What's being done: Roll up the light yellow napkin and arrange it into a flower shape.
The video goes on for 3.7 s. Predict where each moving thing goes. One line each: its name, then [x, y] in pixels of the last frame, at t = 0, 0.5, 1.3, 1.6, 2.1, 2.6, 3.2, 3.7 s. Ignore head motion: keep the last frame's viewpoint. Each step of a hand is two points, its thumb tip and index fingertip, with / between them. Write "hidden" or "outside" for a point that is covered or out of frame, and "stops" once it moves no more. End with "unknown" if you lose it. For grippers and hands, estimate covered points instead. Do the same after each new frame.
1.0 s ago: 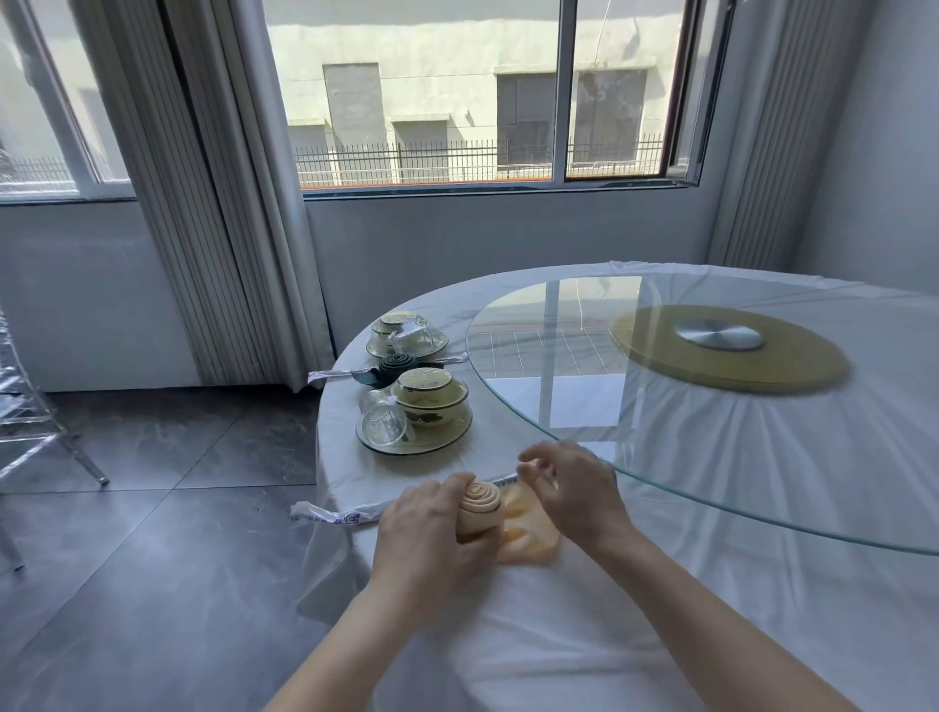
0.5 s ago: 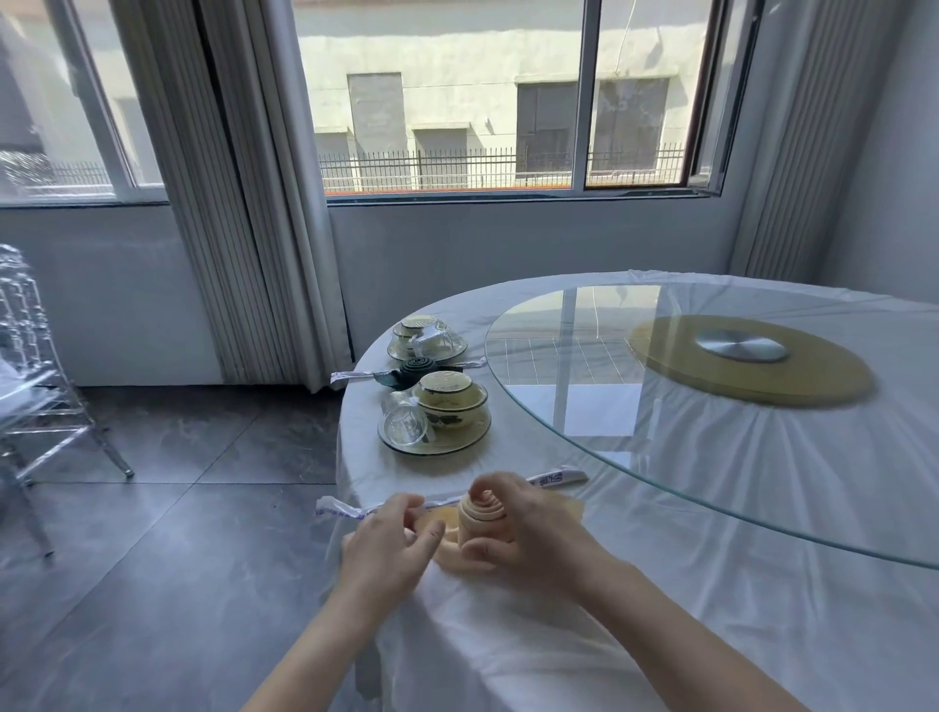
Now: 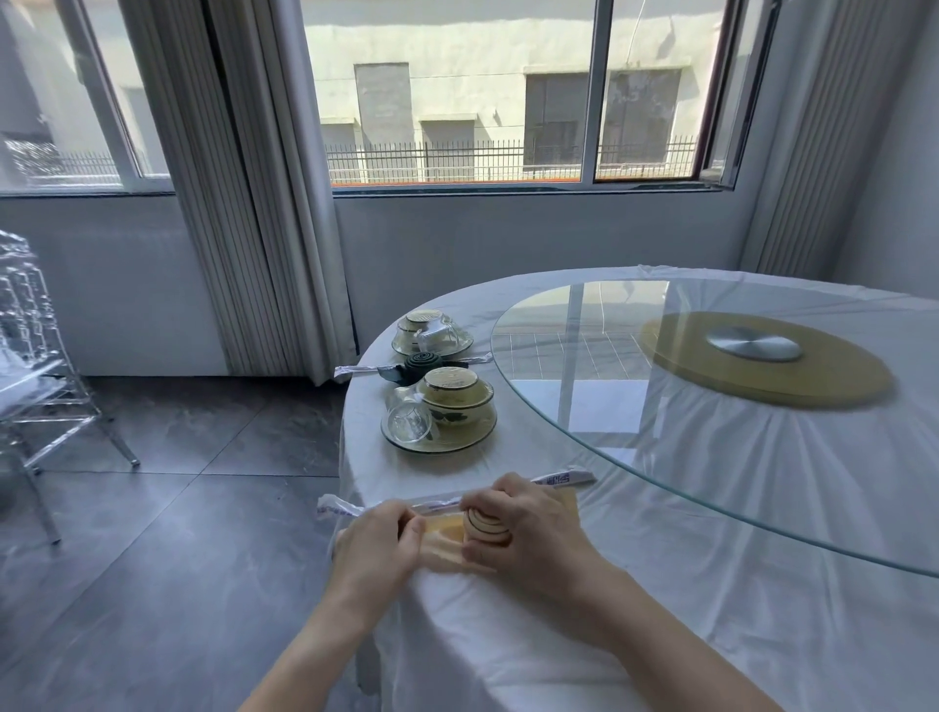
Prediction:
light yellow rolled napkin: [481, 529] [483, 526] [508, 517] [505, 517] [498, 519] [489, 521] [492, 528] [504, 522]
left hand: [417, 509]/[414, 524] [451, 489]/[435, 468] [525, 526]/[509, 480] [524, 531]/[506, 477] [515, 537]/[485, 464] [505, 540]/[473, 470] [483, 549]/[480, 498] [503, 544]/[482, 494]
right hand: [458, 546]/[454, 497] [460, 563]/[459, 467] [545, 491]/[558, 502] [549, 493]/[551, 474] [524, 554]/[502, 496] [521, 536]/[512, 463] [517, 535]/[506, 498] [544, 542]/[522, 509]

